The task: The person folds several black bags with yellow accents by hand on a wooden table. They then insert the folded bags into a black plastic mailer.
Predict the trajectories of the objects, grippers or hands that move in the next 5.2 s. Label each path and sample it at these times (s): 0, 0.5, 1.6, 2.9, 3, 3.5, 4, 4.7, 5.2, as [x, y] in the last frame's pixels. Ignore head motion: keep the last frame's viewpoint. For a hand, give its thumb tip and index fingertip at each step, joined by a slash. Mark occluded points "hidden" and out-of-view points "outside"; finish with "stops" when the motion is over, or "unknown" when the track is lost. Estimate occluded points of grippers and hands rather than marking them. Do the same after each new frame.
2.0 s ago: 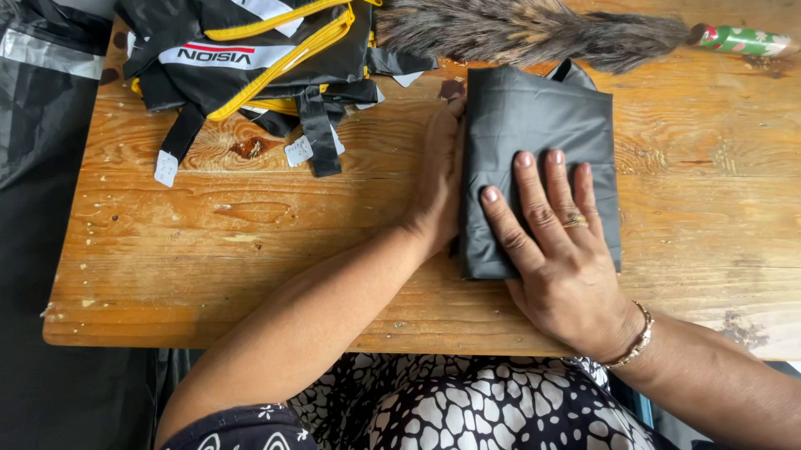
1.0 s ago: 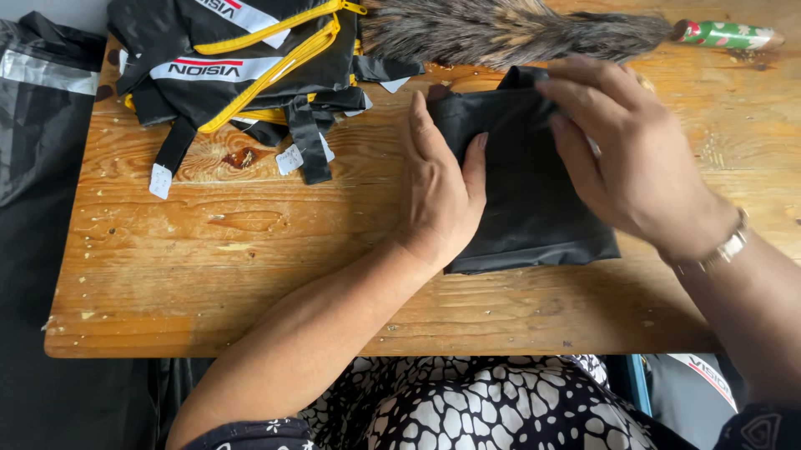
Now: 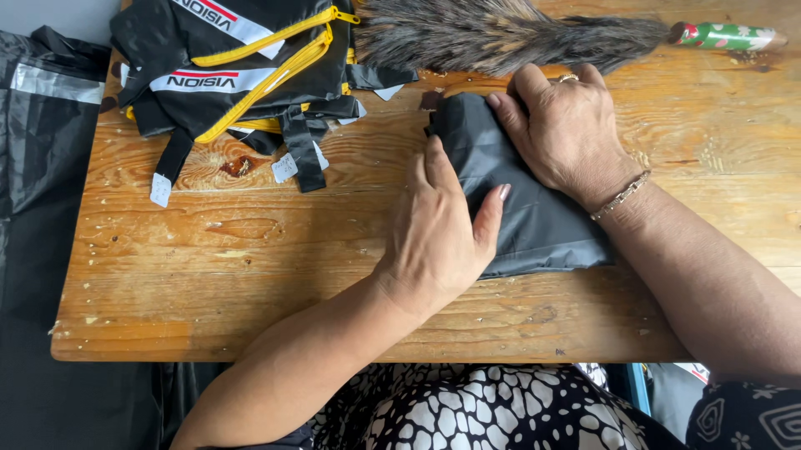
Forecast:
folded black waterproof fabric: [523, 188] [523, 190] [528, 215] [528, 214] [526, 210] [538, 211] [537, 206] [541, 206] [555, 214]
left hand: [504, 186]/[434, 137] [474, 165]/[433, 130] [512, 206]/[439, 183] [494, 220]/[440, 209] [495, 222]/[442, 215] [513, 180]/[454, 188] [498, 126]/[476, 181] [504, 168]/[478, 170] [511, 177]/[477, 189]
right hand: [494, 97]/[526, 100] [508, 93]/[536, 104] [457, 125]/[478, 122] [433, 133]/[453, 115] [436, 152]/[476, 122] [491, 190]/[501, 141] [506, 185]/[517, 133] [517, 177]/[457, 127] [519, 187]/[465, 138]

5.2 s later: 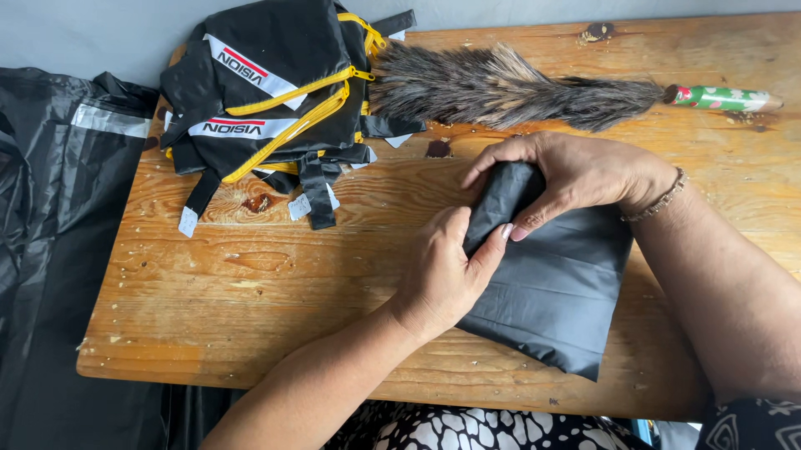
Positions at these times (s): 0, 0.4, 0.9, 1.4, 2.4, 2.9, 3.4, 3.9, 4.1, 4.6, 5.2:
folded black waterproof fabric: [546, 266] [543, 269] [542, 278] [540, 283] [533, 281] [535, 283] [529, 283] [537, 281] [543, 290] [497, 168] [550, 225]
left hand: [504, 230]/[473, 238] [494, 224]/[477, 214] [512, 266]/[466, 255] [479, 260]/[474, 264] [479, 248]/[456, 283] [478, 254]/[475, 265] [501, 246]/[441, 223] [552, 239]/[501, 246] [557, 259]/[517, 249] [488, 198]/[422, 141] [516, 258]/[452, 189]
right hand: [513, 239]/[464, 190] [499, 228]/[478, 192] [465, 180]/[506, 197] [461, 190]/[481, 183] [455, 187]/[486, 183] [456, 183]/[487, 183] [455, 177]/[487, 181] [476, 139]/[501, 159] [482, 143]/[504, 163] [585, 137]/[553, 45] [608, 291]/[557, 136]

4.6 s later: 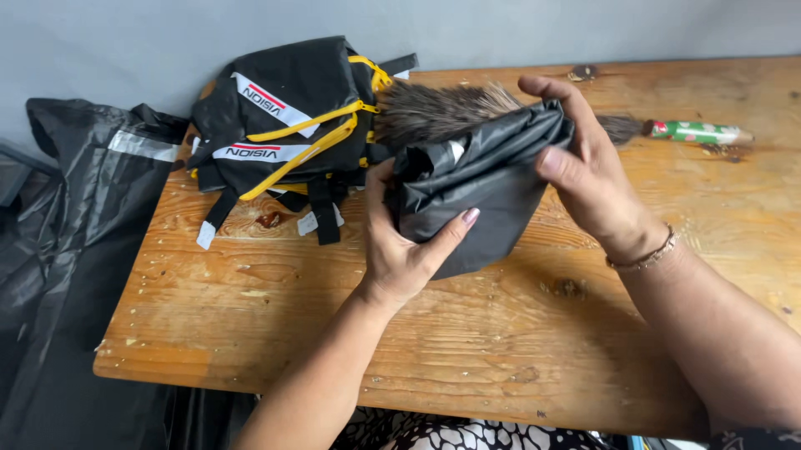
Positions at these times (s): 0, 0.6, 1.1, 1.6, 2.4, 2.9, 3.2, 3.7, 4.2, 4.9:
folded black waterproof fabric: [478, 188] [525, 237] [531, 247] [503, 230] [520, 206] [500, 222] [504, 225] [492, 250] [491, 254] [504, 249]
left hand: [470, 213]/[413, 163] [496, 267]/[438, 205] [513, 291]/[460, 219] [505, 273]/[426, 207] [495, 275]/[468, 218] [467, 245]/[443, 216] [469, 246]/[449, 217] [443, 188]/[426, 189] [440, 194]/[443, 173] [444, 191]/[438, 163]
right hand: [547, 159]/[525, 84] [574, 294]/[524, 159] [486, 287]/[486, 282] [512, 320]/[494, 238] [483, 262]/[463, 228] [536, 198]/[553, 185] [537, 171]/[571, 190] [495, 187]/[528, 143] [424, 290]/[442, 201] [432, 313]/[466, 219]

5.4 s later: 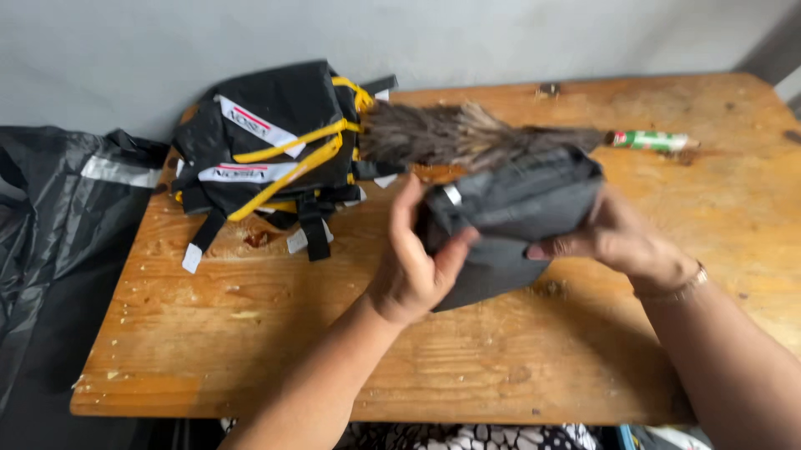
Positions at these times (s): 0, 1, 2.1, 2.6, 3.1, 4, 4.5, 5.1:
folded black waterproof fabric: [511, 225] [489, 270] [477, 259] [481, 263] [490, 263] [496, 256] stops
left hand: [473, 231]/[419, 176] [457, 219]/[445, 226] [460, 194]/[440, 221] [437, 198]/[429, 222] [442, 209]/[433, 223] [460, 212]/[415, 188] [458, 215]/[424, 180] [445, 228]/[413, 204]
right hand: [519, 260]/[515, 181] [488, 273]/[493, 215] [468, 298]/[483, 205] [461, 295]/[477, 205] [473, 270]/[504, 191] [460, 346]/[464, 216] [450, 330]/[451, 229] [444, 331]/[454, 229]

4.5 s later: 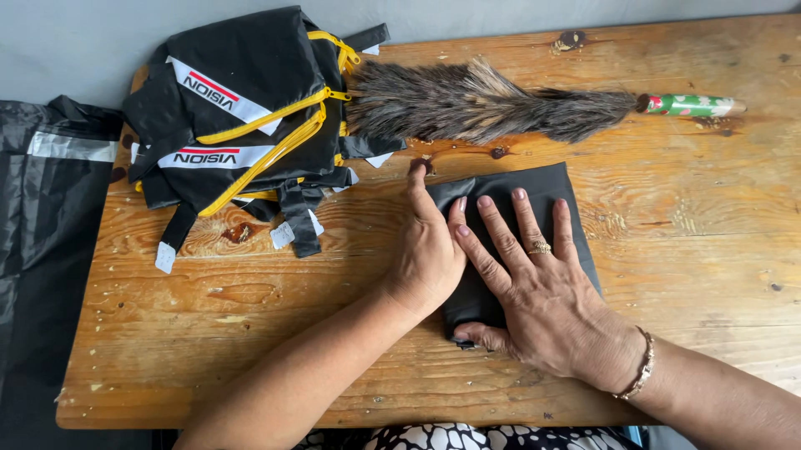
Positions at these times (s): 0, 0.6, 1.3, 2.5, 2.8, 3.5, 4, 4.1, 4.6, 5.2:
folded black waterproof fabric: [513, 254] [513, 254] [507, 256] [539, 226] [560, 227] [560, 252] [541, 279] [529, 271] [518, 255] [517, 258]
left hand: [461, 203]/[421, 162] [446, 220]/[409, 189] [462, 218]/[448, 169] [499, 238]/[475, 194] [512, 275]/[461, 193] [499, 298]/[486, 221] [476, 273]/[490, 268] [500, 316]/[487, 282] [421, 274]/[462, 249] [442, 235]/[455, 230]
right hand: [455, 337]/[455, 228] [448, 336]/[459, 226] [477, 287]/[510, 190] [567, 242]/[577, 159] [594, 271]/[624, 163] [610, 267]/[633, 225] [583, 317]/[596, 273] [598, 352]/[575, 286] [508, 255]/[515, 179] [491, 278]/[499, 191]

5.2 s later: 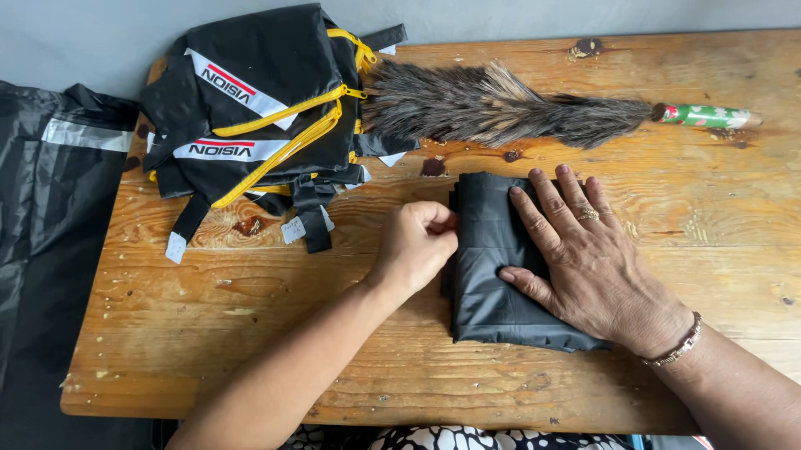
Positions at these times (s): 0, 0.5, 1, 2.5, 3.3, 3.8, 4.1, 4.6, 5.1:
folded black waterproof fabric: [528, 261] [528, 262] [529, 261] [529, 260] [530, 263] [530, 264] [529, 264] [539, 258] [557, 238]
left hand: [453, 236]/[465, 232] [496, 236]/[461, 207] [497, 261]/[453, 260] [498, 192]/[469, 226] [501, 189]/[483, 216] [477, 183]/[454, 158] [484, 186]/[444, 173] [524, 224]/[486, 184] [535, 295]/[494, 206]
right hand: [502, 280]/[513, 193] [501, 277]/[509, 195] [502, 275]/[512, 191] [499, 277]/[513, 192] [497, 276]/[511, 192] [498, 285]/[512, 191] [521, 241]/[565, 163] [557, 238]/[632, 126] [571, 285]/[619, 206]

